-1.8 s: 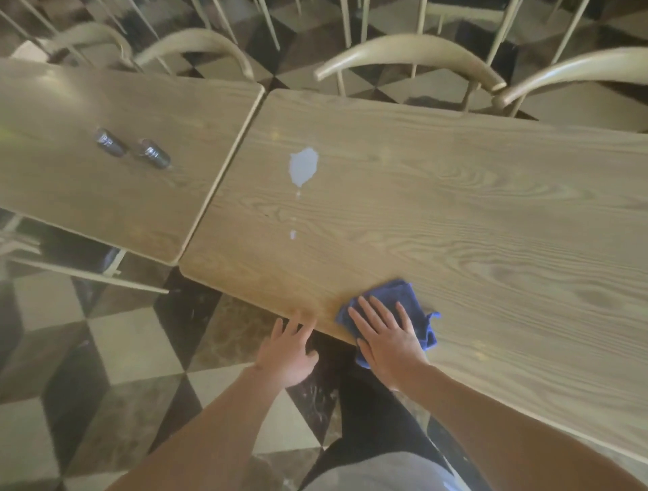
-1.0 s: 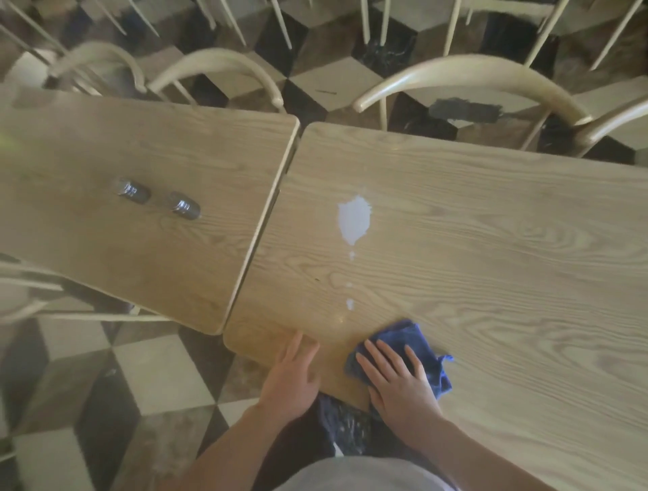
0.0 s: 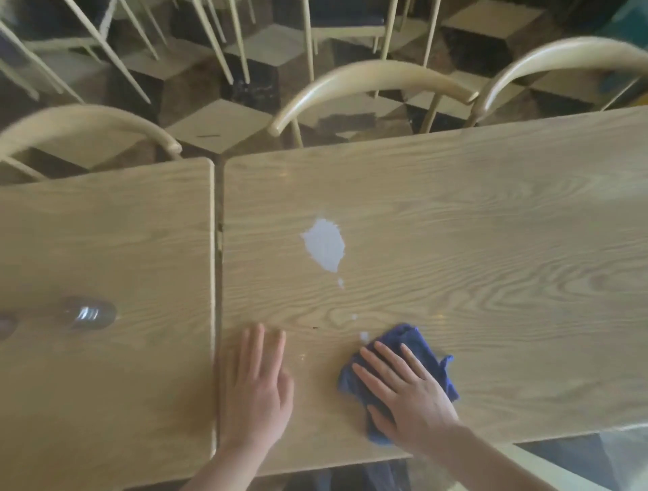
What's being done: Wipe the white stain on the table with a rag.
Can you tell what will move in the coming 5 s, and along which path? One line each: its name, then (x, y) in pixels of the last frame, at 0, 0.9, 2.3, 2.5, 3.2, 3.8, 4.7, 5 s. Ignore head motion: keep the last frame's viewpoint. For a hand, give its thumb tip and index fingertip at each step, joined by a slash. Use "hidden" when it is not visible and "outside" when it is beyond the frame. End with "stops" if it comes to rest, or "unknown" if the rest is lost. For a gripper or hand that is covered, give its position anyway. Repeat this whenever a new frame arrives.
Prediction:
blue rag: (397, 382) (359, 165) (344, 202) (335, 180) (370, 390) (341, 396) (270, 196) (270, 222)
right hand: (372, 404)/(358, 366) (337, 165)/(341, 145) (321, 201)/(323, 179) (311, 180)/(316, 160) (347, 396)/(349, 358) (312, 418)/(303, 377) (244, 206)/(245, 181) (251, 236)/(246, 215)

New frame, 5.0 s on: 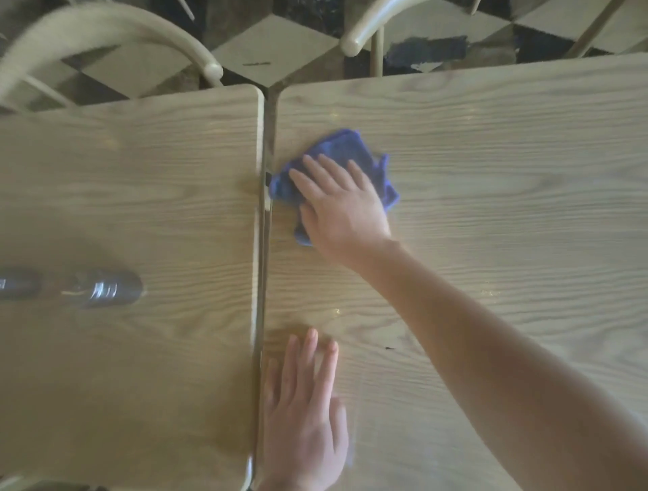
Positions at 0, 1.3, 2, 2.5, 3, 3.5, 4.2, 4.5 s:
blue rag: (334, 186) (488, 338) (331, 446) outside outside outside outside outside
left hand: (333, 403)/(329, 343) outside/(300, 473) outside outside outside outside outside outside
right hand: (307, 205)/(302, 173) (445, 332)/(466, 293) (296, 475)/(300, 421) outside/(500, 475) outside outside outside outside

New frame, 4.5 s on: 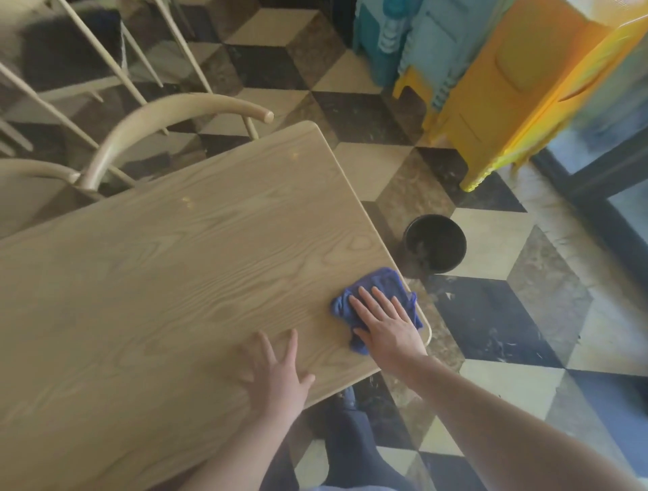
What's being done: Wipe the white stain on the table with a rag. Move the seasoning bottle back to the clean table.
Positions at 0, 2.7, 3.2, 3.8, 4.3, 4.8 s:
left hand: (315, 371)/(291, 327) outside outside outside outside outside
right hand: (357, 325)/(355, 294) outside outside outside outside outside

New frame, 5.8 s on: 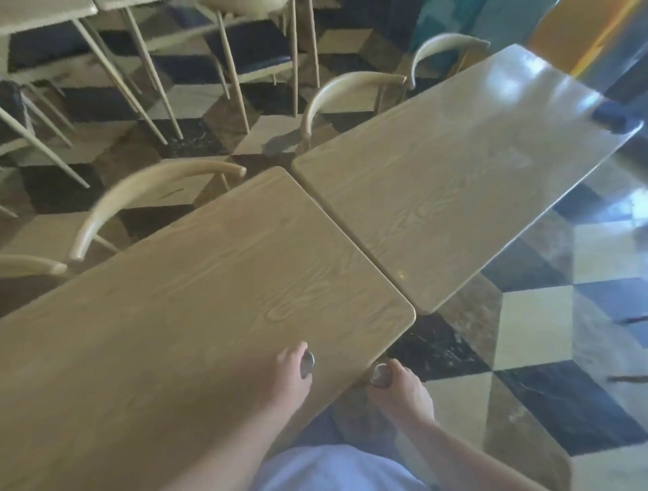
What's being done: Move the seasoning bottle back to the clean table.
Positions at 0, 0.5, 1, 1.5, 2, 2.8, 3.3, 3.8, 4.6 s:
glass seasoning shaker with metal lid: (306, 363) (407, 415) (498, 435) (544, 340) (578, 276) (545, 198) (499, 211) (475, 166) (470, 157)
glass seasoning shaker with metal lid: (381, 376) outside outside (617, 453) outside (622, 224) (563, 182) (518, 136) (500, 133)
left hand: (307, 370)/(307, 344) (416, 431)/(418, 405) (508, 453)/(520, 425) (558, 354)/(558, 334) (596, 284)/(589, 272) (561, 199)/(544, 186) (515, 210)/(503, 204) (489, 160)/(472, 159) (484, 149)/(467, 151)
right hand: (371, 384)/(383, 377) (476, 489)/(491, 490) outside (617, 445)/(631, 459) outside (624, 226)/(629, 220) (572, 187)/(566, 177) (521, 134)/(520, 132) (503, 133)/(503, 123)

